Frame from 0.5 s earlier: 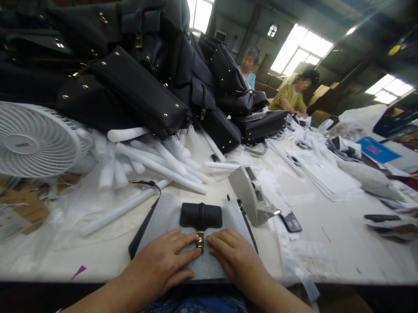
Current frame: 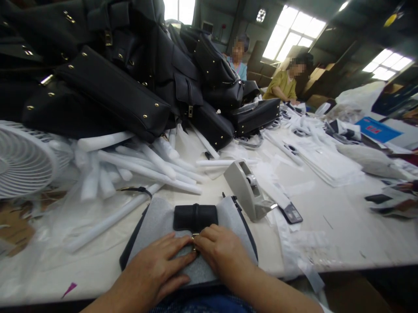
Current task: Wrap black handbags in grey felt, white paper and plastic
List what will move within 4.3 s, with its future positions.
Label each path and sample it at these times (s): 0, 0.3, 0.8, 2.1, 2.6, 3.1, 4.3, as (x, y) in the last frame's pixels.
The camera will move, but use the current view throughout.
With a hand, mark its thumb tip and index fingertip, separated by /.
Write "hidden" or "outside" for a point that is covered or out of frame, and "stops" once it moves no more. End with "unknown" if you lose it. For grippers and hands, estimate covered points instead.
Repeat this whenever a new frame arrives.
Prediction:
folded white paper sheet: (271, 187) (271, 187) (271, 187) (271, 187) (270, 177) (286, 171) (199, 251)
left hand: (183, 275)/(198, 254) (183, 275)/(197, 253) (167, 272)/(201, 263) unknown
right hand: (196, 247)/(195, 246) (204, 250)/(196, 241) (217, 270)/(206, 249) (273, 173)/(267, 171) (271, 176)/(273, 172) (296, 192)/(288, 179) (193, 276)/(185, 255)

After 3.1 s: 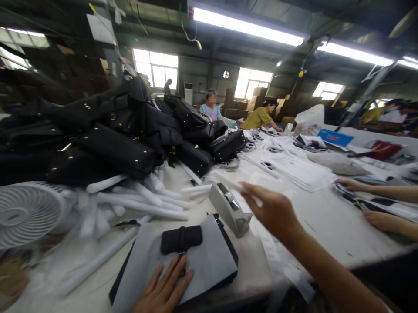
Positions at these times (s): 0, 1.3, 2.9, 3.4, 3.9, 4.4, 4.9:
black handbag with grey felt: (180, 260) (180, 260) (180, 260) (178, 263) (179, 265) (181, 267) (178, 269)
folded white paper sheet: (230, 183) (181, 266) hidden (181, 264) (185, 264) (189, 263) (184, 269)
white foam tube: (199, 189) (199, 189) (197, 185) (215, 244) (188, 285) (205, 275) hidden
left hand: (168, 290)/(192, 272) (176, 308)/(186, 285) unknown
right hand: (244, 197)/(239, 188) (179, 298)/(170, 275) (200, 185)/(200, 180) (242, 263)/(239, 247) (186, 305)/(178, 299) outside/(164, 308) (220, 292)/(205, 278)

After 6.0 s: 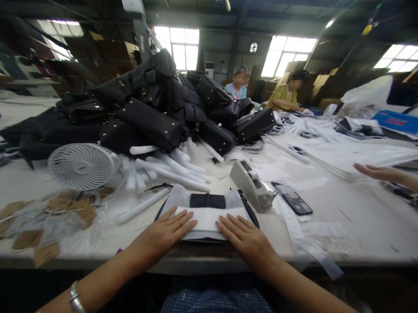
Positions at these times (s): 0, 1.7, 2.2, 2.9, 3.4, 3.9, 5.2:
black handbag with grey felt: (206, 217) hidden hidden (199, 216) (194, 211) (200, 201) hidden
folded white paper sheet: (207, 219) hidden hidden (203, 218) (197, 209) (194, 196) hidden
white foam tube: hidden (249, 240) (249, 240) (249, 240) (230, 228) (213, 211) hidden
clear plastic strip: (293, 228) (299, 230) (309, 226) (262, 256) (266, 253) (209, 247) hidden
right hand: (231, 235)/(217, 225) (298, 222)/(299, 223) (306, 217)/(302, 209) (257, 250)/(254, 226) (265, 243)/(256, 217) (215, 248)/(205, 224) (229, 192)/(231, 183)

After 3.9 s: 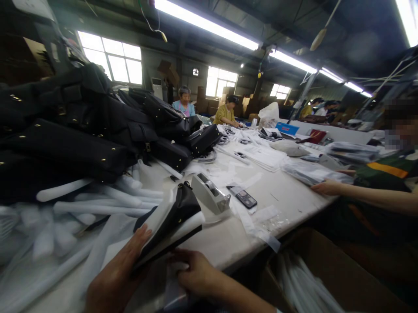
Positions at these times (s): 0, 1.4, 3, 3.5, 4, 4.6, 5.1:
black handbag with grey felt: (160, 230) hidden (162, 243) stops
folded white paper sheet: (152, 228) hidden (165, 246) stops
clear plastic strip: (175, 283) hidden (180, 193) (180, 193) (180, 193) (182, 200) (180, 199)
right hand: (183, 279)/(170, 255) (190, 210)/(191, 199) (195, 261)/(186, 234) (196, 246)/(187, 236) (191, 210)/(190, 211) (185, 204)/(186, 204) (183, 201)/(185, 200)

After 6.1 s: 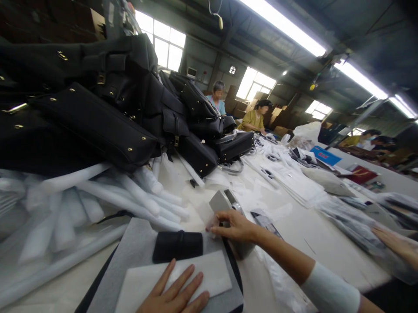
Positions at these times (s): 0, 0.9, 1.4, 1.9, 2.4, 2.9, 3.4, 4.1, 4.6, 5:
clear plastic strip: (212, 225) (214, 228) (204, 251) (208, 235) (211, 244) (219, 263) (217, 239) (219, 266) (225, 281) (230, 286)
right hand: (212, 231)/(214, 232) (209, 231)/(203, 234) (202, 238)/(197, 238) (216, 252)/(203, 243) (223, 260)/(211, 264) (223, 297)/(211, 290) (216, 217)/(209, 218) (225, 291)/(220, 293) outside/(218, 312) outside

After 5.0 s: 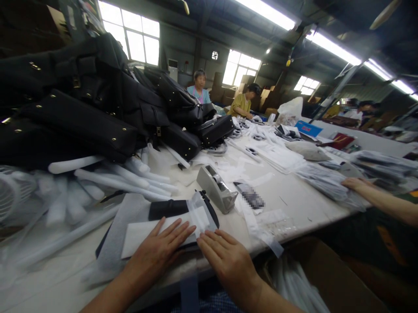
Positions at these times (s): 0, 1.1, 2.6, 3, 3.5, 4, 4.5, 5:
clear plastic strip: (199, 217) (195, 216) (198, 218) (198, 220) (195, 269) (216, 284) (208, 243) (195, 221)
right hand: (207, 252)/(196, 243) (199, 234)/(198, 236) (205, 244)/(200, 239) (204, 240)/(200, 237) (196, 284)/(187, 279) (218, 273)/(208, 271) (208, 238)/(202, 236) (193, 220)/(197, 220)

